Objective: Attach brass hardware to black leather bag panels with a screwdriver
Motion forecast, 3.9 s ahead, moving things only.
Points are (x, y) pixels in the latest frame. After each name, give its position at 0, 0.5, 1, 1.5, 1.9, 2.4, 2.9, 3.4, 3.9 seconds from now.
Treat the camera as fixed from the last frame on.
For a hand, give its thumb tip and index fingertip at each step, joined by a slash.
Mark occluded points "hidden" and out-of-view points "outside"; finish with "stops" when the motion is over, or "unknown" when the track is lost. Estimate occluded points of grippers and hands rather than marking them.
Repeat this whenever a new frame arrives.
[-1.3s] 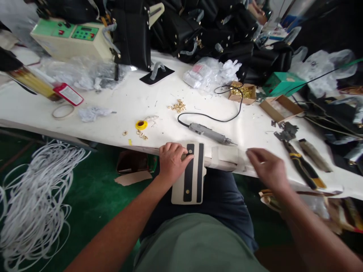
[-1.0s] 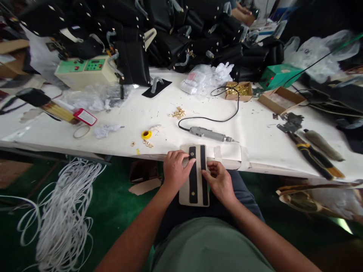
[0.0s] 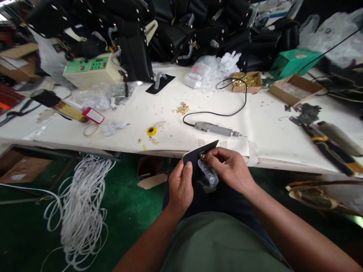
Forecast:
black leather panel with wrapped handle: (200, 162) (203, 161) (201, 164) (202, 170) (208, 173) (230, 180) (239, 172) (267, 166) outside
left hand: (190, 163)/(196, 158) (193, 165)/(200, 164) (191, 166)/(196, 163) (190, 161)/(193, 154) (196, 158)/(200, 159) (208, 155)/(212, 148) (232, 156)/(231, 150) (230, 144)/(224, 143) (210, 147)/(211, 148)
right hand: (207, 155)/(208, 164) (207, 157)/(211, 170) (206, 159)/(204, 170) (203, 162)/(211, 172) (214, 162)/(215, 158) (239, 162)/(235, 153) (253, 156)/(246, 153) (287, 165)/(269, 163) outside

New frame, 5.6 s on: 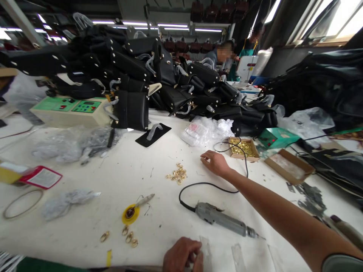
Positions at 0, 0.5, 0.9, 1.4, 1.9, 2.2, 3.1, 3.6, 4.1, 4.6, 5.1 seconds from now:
black leather panel with wrapped handle: (153, 134) (150, 138) (159, 137) (158, 253) outside outside outside outside outside outside outside
right hand: (202, 159)/(200, 158) (158, 138)/(152, 130) (162, 135)/(161, 136) outside outside (137, 258)/(140, 247) (142, 257)/(145, 246) (149, 247)/(150, 242) outside outside outside

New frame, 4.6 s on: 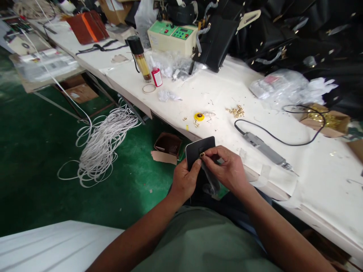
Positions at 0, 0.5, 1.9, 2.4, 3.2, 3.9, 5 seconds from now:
black leather panel with wrapped handle: (202, 168) (207, 165) (218, 164) (230, 164) (249, 182) (251, 183) (246, 183)
brass handle fitting: (202, 155) (211, 158) (224, 162) hidden hidden hidden hidden
left hand: (200, 161)/(202, 158) (205, 164)/(205, 159) (215, 173)/(222, 160) (226, 182)/(227, 160) (257, 169)/(249, 160) (255, 163)/(253, 159) (254, 159)/(256, 155)
right hand: (206, 157)/(206, 158) (214, 161)/(213, 163) (224, 166)/(222, 166) (223, 177)/(228, 166) (266, 166)/(261, 172) (259, 159)/(262, 165) (256, 156)/(260, 161)

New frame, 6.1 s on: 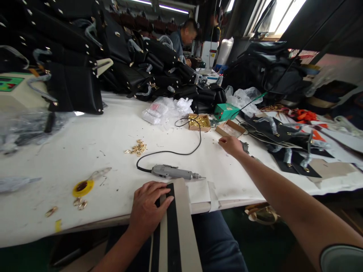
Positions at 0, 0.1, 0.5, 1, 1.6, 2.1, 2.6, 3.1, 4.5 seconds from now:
black leather panel with wrapped handle: (175, 230) (175, 231) (176, 238) (177, 239) (179, 242) (180, 243) (180, 243) (179, 244) (179, 239)
gray electric screwdriver: (175, 173) (175, 173) (175, 173) (175, 173) (175, 173) (175, 173) (175, 173) (175, 173) (195, 159)
small dark metal backing plate: hidden hidden hidden (208, 151) (171, 194) stops
left hand: (169, 195)/(170, 191) (169, 196)/(170, 191) (171, 198)/(171, 192) (174, 199)/(172, 193) stops
right hand: (221, 144)/(220, 143) (219, 144)/(219, 143) (220, 142)/(220, 144) (207, 152)/(208, 153) (174, 196)/(173, 198) (174, 194)/(175, 196) (173, 195)/(175, 195) (174, 193)/(173, 194) (176, 167)/(184, 171)

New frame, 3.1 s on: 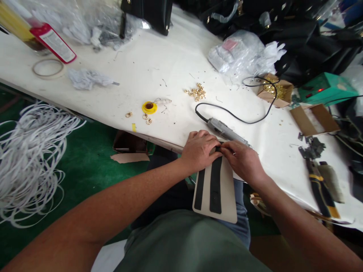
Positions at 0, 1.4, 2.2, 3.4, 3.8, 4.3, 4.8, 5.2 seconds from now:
gray electric screwdriver: (228, 132) (308, 126) (285, 132) (251, 129) (278, 132) (279, 134) (281, 132) (283, 135)
left hand: (222, 155)/(219, 147) (222, 154)/(222, 147) (222, 155)/(222, 147) (215, 150)/(218, 143) (221, 155)/(222, 146) stops
right hand: (223, 149)/(219, 149) (279, 124)/(268, 133) (248, 130)/(246, 142) (235, 130)/(235, 135) (240, 130)/(240, 136) (237, 133)/(236, 144) (237, 134)/(239, 144) (242, 135)/(238, 143)

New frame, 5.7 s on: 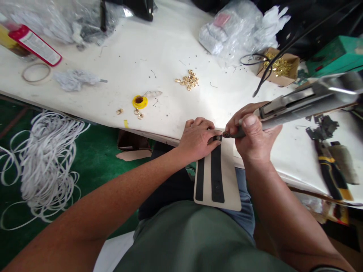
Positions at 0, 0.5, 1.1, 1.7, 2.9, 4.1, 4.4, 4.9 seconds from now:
black leather panel with wrapped handle: (217, 175) (216, 168) (221, 170) (221, 161) (233, 193) (253, 239) (255, 237) (249, 230)
gray electric screwdriver: (292, 107) (236, 118) (241, 123) stops
brass handle fitting: hidden hidden hidden hidden (225, 178) (243, 214) stops
left hand: (220, 142)/(221, 135) (216, 142)/(216, 124) (217, 144)/(226, 121) (211, 151)/(209, 137) (215, 182)/(222, 189) (227, 219)/(239, 236) (226, 218)/(240, 236) (228, 216)/(238, 232)
right hand: (248, 113)/(239, 122) (235, 122)/(241, 112) (220, 141)/(226, 128) (224, 153)/(233, 154) (231, 180)/(216, 174) (251, 231)/(238, 219) (250, 226)/(241, 223) (248, 218)/(243, 217)

